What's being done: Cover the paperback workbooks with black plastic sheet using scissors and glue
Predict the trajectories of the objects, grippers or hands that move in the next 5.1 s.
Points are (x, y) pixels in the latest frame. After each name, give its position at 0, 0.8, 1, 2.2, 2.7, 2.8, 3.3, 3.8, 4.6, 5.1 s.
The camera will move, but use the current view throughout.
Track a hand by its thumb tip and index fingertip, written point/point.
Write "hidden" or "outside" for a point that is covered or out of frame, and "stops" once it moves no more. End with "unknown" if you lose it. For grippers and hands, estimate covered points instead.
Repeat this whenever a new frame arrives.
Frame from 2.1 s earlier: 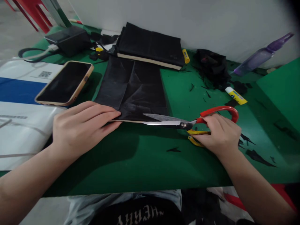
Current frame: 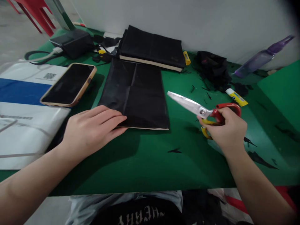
scissors with red and yellow handles: (205, 113) (204, 103) (204, 102) (203, 84) outside outside (245, 74) (184, 94) (194, 89) (187, 93)
paperback workbook with black plastic cover: (135, 95) (133, 96) (133, 95) (125, 97) (156, 98) (156, 99) (153, 101) stops
left hand: (123, 125)/(126, 118) (114, 126)/(129, 120) (109, 119)/(123, 112) (148, 120)/(132, 82) (173, 136)/(181, 109) (174, 139)/(181, 115) (172, 142)/(177, 126) (124, 137)/(122, 114) (72, 124)/(81, 119) (76, 121)/(84, 120)
right hand: (203, 117)/(212, 118) (201, 113)/(208, 107) unknown

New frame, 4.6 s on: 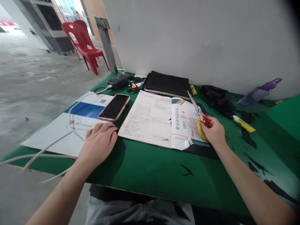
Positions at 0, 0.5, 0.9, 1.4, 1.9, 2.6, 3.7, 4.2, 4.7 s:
scissors with red and yellow handles: (200, 114) (195, 117) (193, 120) (193, 121) (192, 121) (194, 120) stops
left hand: (116, 132)/(118, 130) (120, 130)/(120, 131) (123, 139)/(121, 125) (124, 134)/(120, 121) (124, 122)/(129, 117) (138, 126)/(133, 119) (119, 114)/(101, 104) (121, 115)/(103, 103) (116, 116)/(97, 104)
right hand: (198, 122)/(203, 117) (195, 124)/(200, 118) (194, 126)/(198, 121) (194, 127)/(199, 121) (194, 126)/(198, 121) (195, 126)/(199, 121) (129, 102)/(127, 102) (131, 99)/(127, 100) unknown

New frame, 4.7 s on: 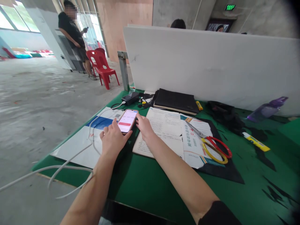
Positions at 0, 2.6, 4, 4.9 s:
scissors with red and yellow handles: (206, 139) (204, 137) (214, 131) (218, 134)
paperback workbook with black plastic cover: (179, 136) hidden (159, 134) (159, 134)
smartphone in a beige case: (127, 121) (133, 121) stops

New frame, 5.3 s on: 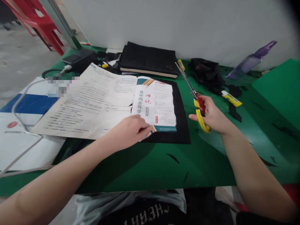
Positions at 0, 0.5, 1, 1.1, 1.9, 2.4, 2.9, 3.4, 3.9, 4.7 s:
scissors with red and yellow handles: (196, 98) (199, 96) (197, 97) (196, 98) (196, 97) (198, 112) (189, 121) (186, 117) (179, 119) (176, 122)
left hand: (152, 128)/(144, 138) (153, 130)/(144, 139) (149, 139)/(145, 141) (149, 135)/(144, 142) (153, 135)/(152, 138) (154, 136)/(154, 136) stops
right hand: (189, 117)/(195, 99) (192, 108)/(201, 96) (190, 110)/(197, 97) (189, 110)/(197, 97) (192, 110)/(199, 95) (206, 119)/(199, 105) (202, 126)/(190, 115) (200, 120)/(185, 111) (190, 121)/(178, 112) (188, 123)/(175, 116)

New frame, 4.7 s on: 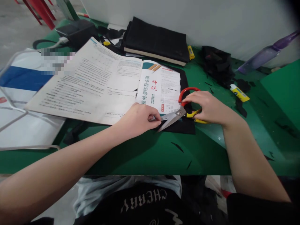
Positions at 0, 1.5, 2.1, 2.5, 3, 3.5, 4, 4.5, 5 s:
scissors with red and yellow handles: (182, 112) (182, 113) (182, 114) (182, 114) (182, 114) (182, 115) (182, 115) (195, 103) (204, 85)
left hand: (159, 122)/(159, 123) (160, 122)/(160, 124) (160, 122)/(159, 125) (160, 123)/(159, 126) (161, 122)/(160, 124) (161, 122)/(160, 124) (161, 121)/(160, 123) (156, 107)/(154, 108) (166, 125)/(176, 130)
right hand: (195, 114)/(182, 106) (194, 113)/(184, 109) (195, 113)/(184, 110) (195, 113)/(184, 110) (195, 113)/(184, 110) (195, 113)/(185, 110) (195, 113)/(185, 111) (200, 106)/(198, 99) (200, 97)/(206, 87)

